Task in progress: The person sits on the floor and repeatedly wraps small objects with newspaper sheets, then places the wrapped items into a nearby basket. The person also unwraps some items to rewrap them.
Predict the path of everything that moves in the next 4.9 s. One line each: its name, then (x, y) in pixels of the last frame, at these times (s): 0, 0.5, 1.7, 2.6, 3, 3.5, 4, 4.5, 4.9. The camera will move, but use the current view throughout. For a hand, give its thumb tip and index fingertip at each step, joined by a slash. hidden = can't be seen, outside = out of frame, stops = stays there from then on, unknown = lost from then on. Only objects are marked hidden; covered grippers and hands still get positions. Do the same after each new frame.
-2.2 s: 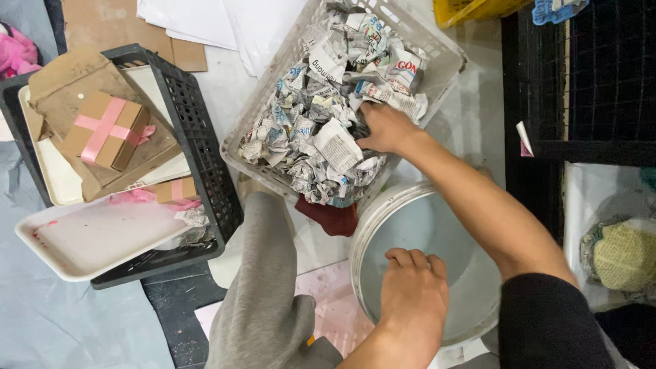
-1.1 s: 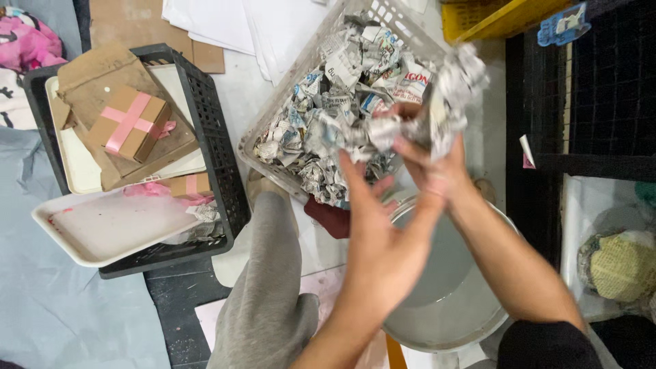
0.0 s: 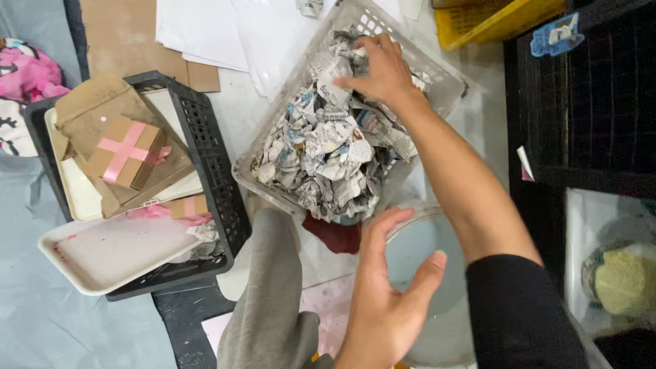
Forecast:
crumpled newspaper sheet with red, green and blue print: hidden hidden (398, 178) (358, 173) (364, 173) (416, 193) (471, 209) (485, 254) (481, 253)
left hand: (443, 261)/(409, 215) (461, 264)/(433, 217) (455, 248)/(397, 183) (461, 268)/(434, 222) (467, 268)/(441, 226) (412, 224)/(386, 187) (383, 207)/(372, 176) (469, 284)/(461, 243) (451, 249)/(449, 223)
right hand: (344, 97)/(360, 55) (355, 146)/(347, 118) (426, 201)/(435, 190) (371, 169)/(361, 126) (380, 177)/(373, 151) (439, 203)/(450, 183) (485, 214)/(477, 191) (531, 287)/(501, 248) (491, 282)/(495, 263)

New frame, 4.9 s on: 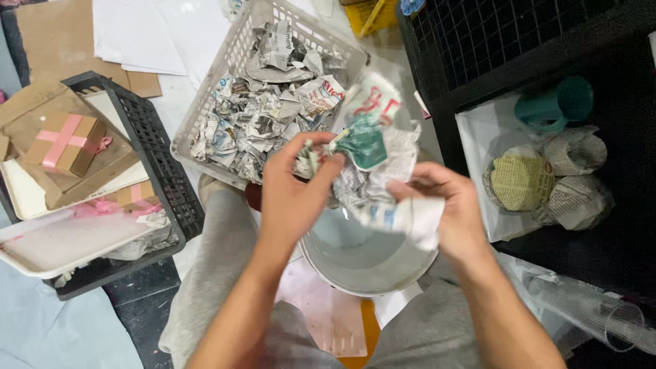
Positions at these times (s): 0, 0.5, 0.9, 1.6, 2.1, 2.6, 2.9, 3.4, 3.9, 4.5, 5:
crumpled newspaper sheet with red, green and blue print: (374, 164) (368, 170) (362, 155) (393, 123) (402, 123) (400, 138) (405, 139) (399, 150) (410, 147) (391, 144) (377, 160)
left hand: (341, 157)/(336, 138) (357, 176)/(348, 130) (292, 107)/(297, 115) (304, 113)/(297, 134) (347, 140)/(351, 138) (359, 157)/(364, 142) (346, 147)/(355, 133) (363, 179)/(364, 147) (359, 172)/(358, 147) (346, 177)/(360, 169) (336, 169)/(344, 165)
right hand: (397, 194)/(396, 177) (394, 191)/(385, 177) (405, 177)/(396, 169) (435, 154)/(438, 153) (461, 150)/(453, 154) (421, 157)/(429, 130) (439, 151)/(428, 132) (427, 165)/(442, 135) (425, 166)/(433, 130) (454, 190)/(534, 145) (395, 197)/(413, 159)

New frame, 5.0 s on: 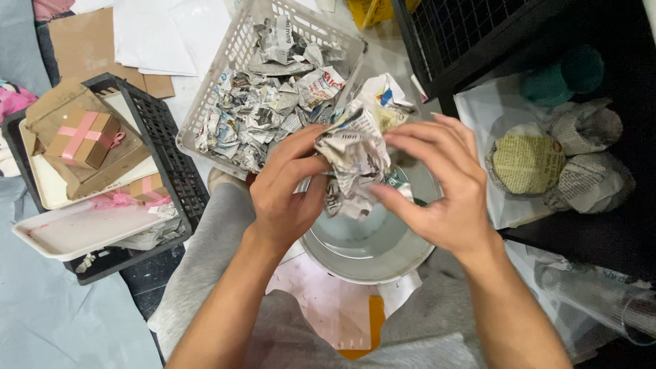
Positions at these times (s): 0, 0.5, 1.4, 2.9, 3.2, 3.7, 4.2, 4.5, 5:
crumpled newspaper sheet with red, green and blue print: (361, 149) (373, 137) (372, 137) (363, 190) (356, 210) (384, 202) (374, 203) stops
left hand: (324, 162)/(327, 155) (339, 175)/(337, 173) (335, 167)/(335, 164) (367, 183)/(360, 166) (360, 178)/(361, 177) (354, 200)/(370, 181) (366, 201)/(364, 188) stops
right hand: (383, 184)/(396, 143) (380, 187)/(386, 147) (374, 220)/(377, 207) (383, 214)/(372, 165) (380, 209)/(365, 177) (409, 145)/(410, 152) (404, 145)/(402, 154) (409, 139)/(406, 149) (378, 187)/(372, 164)

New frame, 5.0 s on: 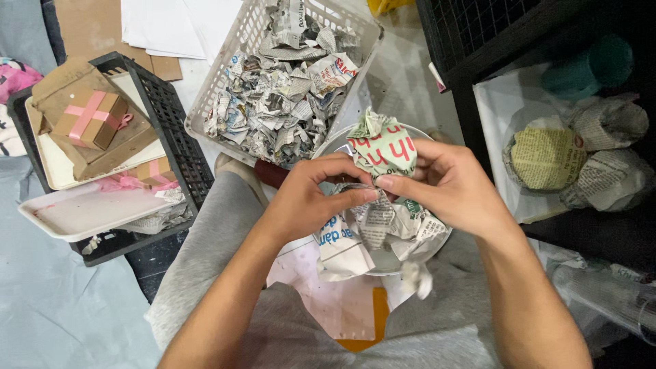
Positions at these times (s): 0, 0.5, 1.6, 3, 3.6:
crumpled newspaper sheet with red, green and blue print: (379, 200) (379, 204) (378, 144) (387, 147) (382, 168)
left hand: (373, 199)/(369, 184) (363, 182)/(360, 171) (348, 179)/(366, 163) (355, 188)/(369, 170) (362, 198)/(360, 175)
right hand: (388, 183)/(383, 157) (410, 144)/(394, 138) (408, 134)/(409, 133) (385, 181)/(391, 143) (398, 172)/(400, 120)

